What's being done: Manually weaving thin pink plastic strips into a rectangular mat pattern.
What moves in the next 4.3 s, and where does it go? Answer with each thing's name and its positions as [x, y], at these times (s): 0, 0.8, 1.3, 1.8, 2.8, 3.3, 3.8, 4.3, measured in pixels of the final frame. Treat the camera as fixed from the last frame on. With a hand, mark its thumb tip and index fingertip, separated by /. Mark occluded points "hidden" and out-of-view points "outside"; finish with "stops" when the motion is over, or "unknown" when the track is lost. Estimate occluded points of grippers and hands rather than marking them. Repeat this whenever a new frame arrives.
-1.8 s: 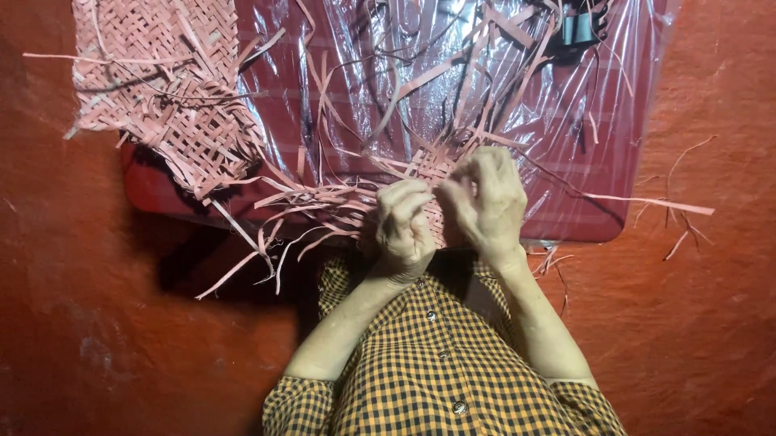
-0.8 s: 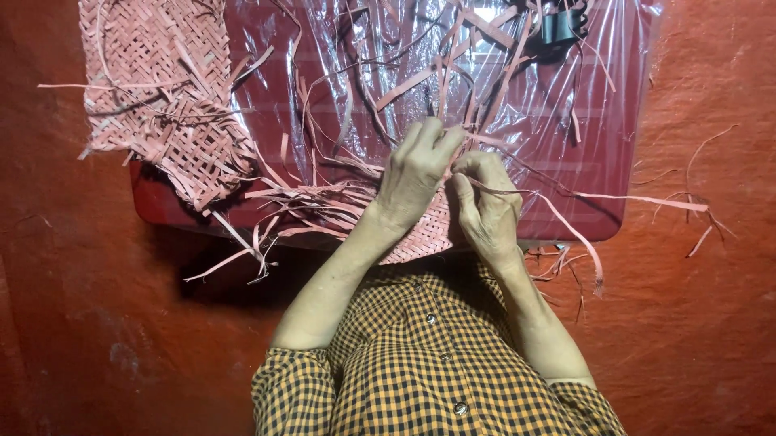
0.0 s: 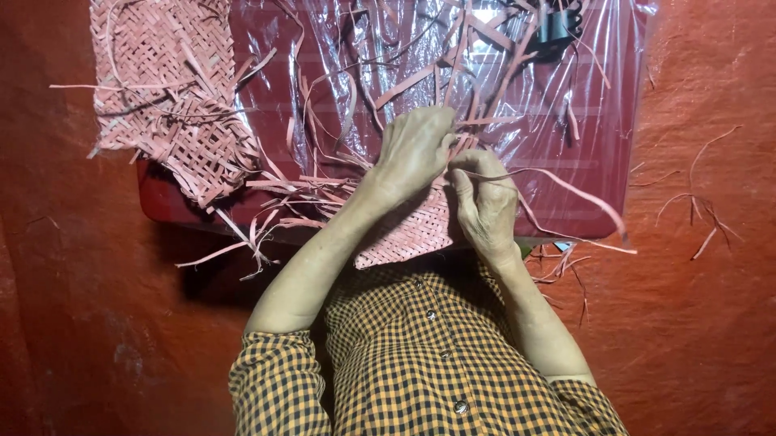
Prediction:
left hand: [447, 142]/[442, 141] [442, 135]/[444, 136] [450, 143]/[451, 142] [453, 139]/[451, 139] [447, 144]/[454, 141] [434, 161]/[447, 159] [415, 167]/[423, 184] [416, 175]/[430, 193]

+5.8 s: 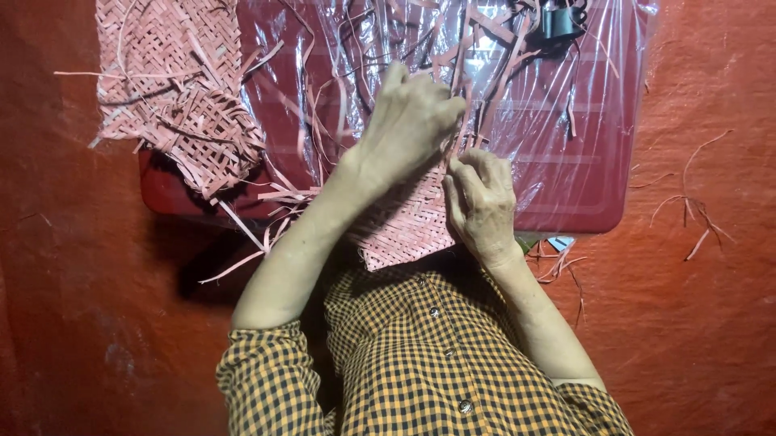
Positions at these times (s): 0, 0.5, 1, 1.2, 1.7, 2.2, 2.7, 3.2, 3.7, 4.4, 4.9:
left hand: [452, 110]/[449, 118] [493, 176]/[478, 159] [409, 169]/[423, 158] [415, 166]/[426, 153] [433, 145]/[427, 148] [427, 161]/[423, 158] [430, 155]/[431, 154] [439, 161]/[441, 159] [434, 153]/[440, 146] [444, 152]/[442, 147] [448, 151]/[442, 152]
right hand: [448, 175]/[451, 166] [449, 184]/[451, 166] [452, 176]/[449, 162] [451, 175]/[450, 163] [453, 177]/[455, 165] [452, 174]/[451, 169] [471, 170]/[457, 166] [468, 178]/[452, 168] [485, 160]/[488, 139] [447, 154]/[455, 154] [455, 160]/[457, 154]

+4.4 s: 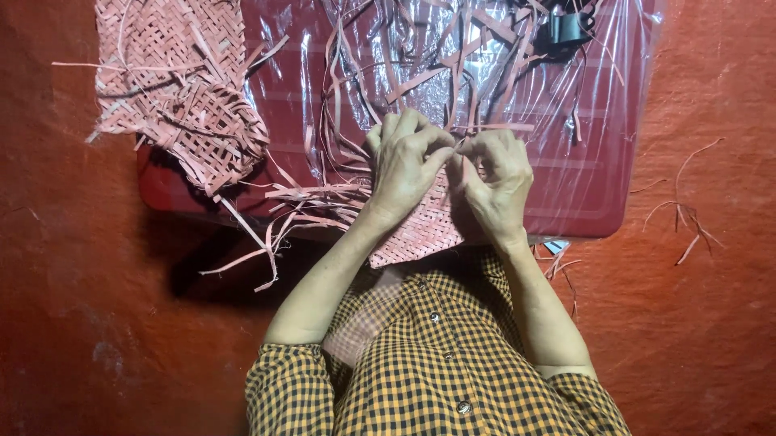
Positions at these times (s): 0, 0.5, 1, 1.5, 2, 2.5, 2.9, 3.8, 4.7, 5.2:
left hand: [450, 153]/[449, 147] [454, 152]/[448, 152] [446, 145]/[445, 147] [445, 146]/[446, 151] [452, 145]/[448, 142] [455, 157]/[457, 155] [423, 141]/[454, 129] [412, 186]/[436, 165] [440, 191]/[449, 155] [417, 164]/[428, 148]
right hand: [454, 154]/[462, 155] [462, 161]/[464, 155] [464, 148]/[472, 143] [449, 176]/[465, 168] [449, 177]/[463, 168] [450, 177]/[468, 167] [447, 177]/[467, 170] [503, 160]/[493, 149] [437, 176]/[441, 165] [450, 150]/[445, 161]

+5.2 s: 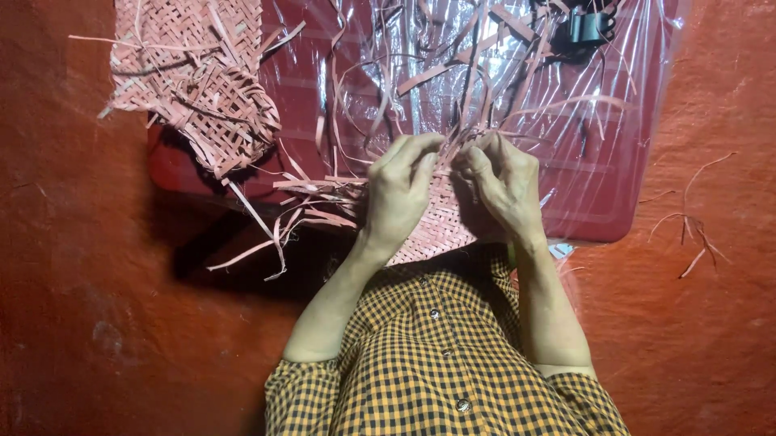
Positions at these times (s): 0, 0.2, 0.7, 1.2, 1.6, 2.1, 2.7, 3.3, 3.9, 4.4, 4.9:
partly woven pink mat with loose strip ends: [436, 213] [441, 216] [439, 219] [432, 215] [433, 213] [436, 211] [423, 206] [426, 203] [422, 197] [412, 205] [414, 201]
left hand: [430, 157]/[442, 141] [448, 163]/[454, 141] [436, 155]/[451, 151] [411, 156]/[436, 141] [443, 147]/[420, 144] [437, 145]/[421, 148] [409, 122]/[403, 118] [408, 198]/[401, 183] [446, 207]/[420, 180] [340, 259]/[332, 255] [375, 231]/[372, 219]
right hand: [465, 145]/[458, 156] [464, 149]/[456, 158] [467, 148]/[458, 156] [454, 161]/[453, 156] [470, 158]/[467, 148] [477, 170]/[456, 158] [475, 161]/[463, 155] [473, 158]/[466, 154] [448, 165]/[462, 153] [448, 166]/[463, 154] [463, 161]/[471, 150]

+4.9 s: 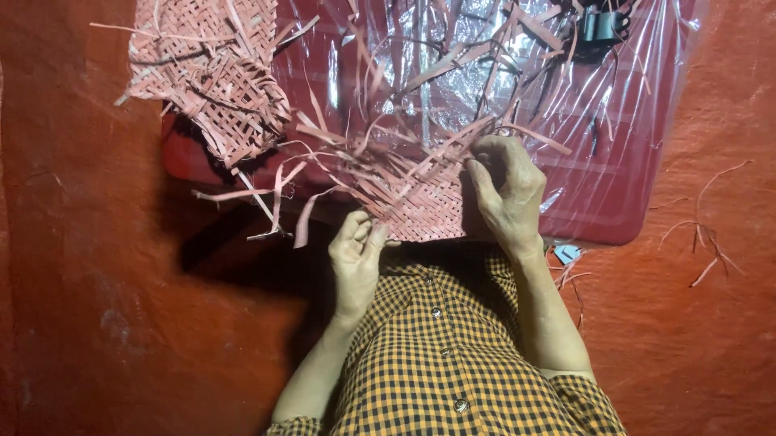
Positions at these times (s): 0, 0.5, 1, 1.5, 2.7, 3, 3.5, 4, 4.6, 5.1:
partly woven pink mat with loose strip ends: [418, 196] [414, 156] [424, 159] [429, 182] [423, 170] [428, 165] [431, 163] [433, 164] [428, 165] [398, 166]
single pink plastic strip: hidden hidden hidden hidden hidden hidden hidden hidden outside [692, 192]
left hand: [379, 226]/[376, 214] [357, 157]/[347, 133] [415, 156]/[411, 120] [392, 165]/[406, 131] [449, 72]/[439, 92] [436, 70]/[429, 68] [439, 71]/[435, 74] [439, 68]/[435, 70] [414, 114]/[421, 101] [484, 226]/[497, 209]
right hand: [468, 157]/[477, 147] [475, 159]/[477, 148] [501, 161]/[495, 147] [464, 155]/[493, 99] [453, 117]/[481, 86] [531, 73]/[540, 52] outside unknown

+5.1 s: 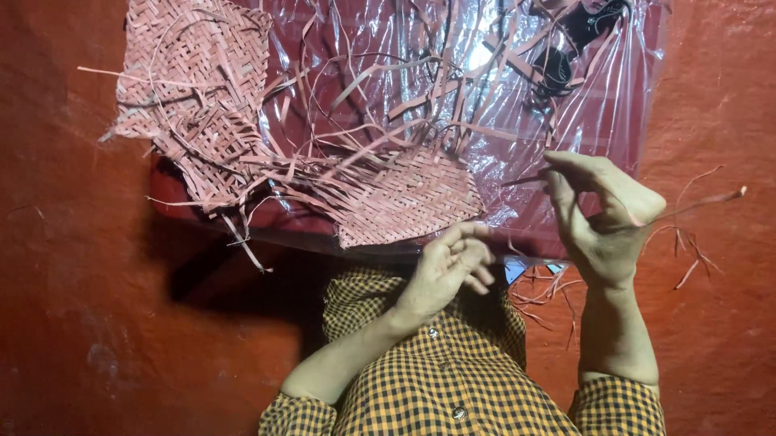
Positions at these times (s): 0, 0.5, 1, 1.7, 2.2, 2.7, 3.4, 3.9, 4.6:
single pink plastic strip: [661, 216] [495, 224] [487, 151] [587, 148] [576, 105] [505, 109] [476, 97] [486, 95] [443, 142]
left hand: [483, 251]/[489, 235] [463, 232]/[482, 224] [496, 192]/[503, 183] [466, 121]/[463, 111] [455, 118]/[450, 120] [461, 127]/[454, 120] [437, 157]/[442, 139] [440, 154]/[453, 151] [450, 152]/[451, 149]
right hand: [549, 162]/[539, 157] [523, 178]/[522, 143] [506, 163]/[503, 145] [601, 110]/[610, 101] [574, 106]/[575, 102] [451, 137]/[462, 121] [458, 138]/[474, 113] [456, 144]/[464, 128] [464, 165]/[451, 163]

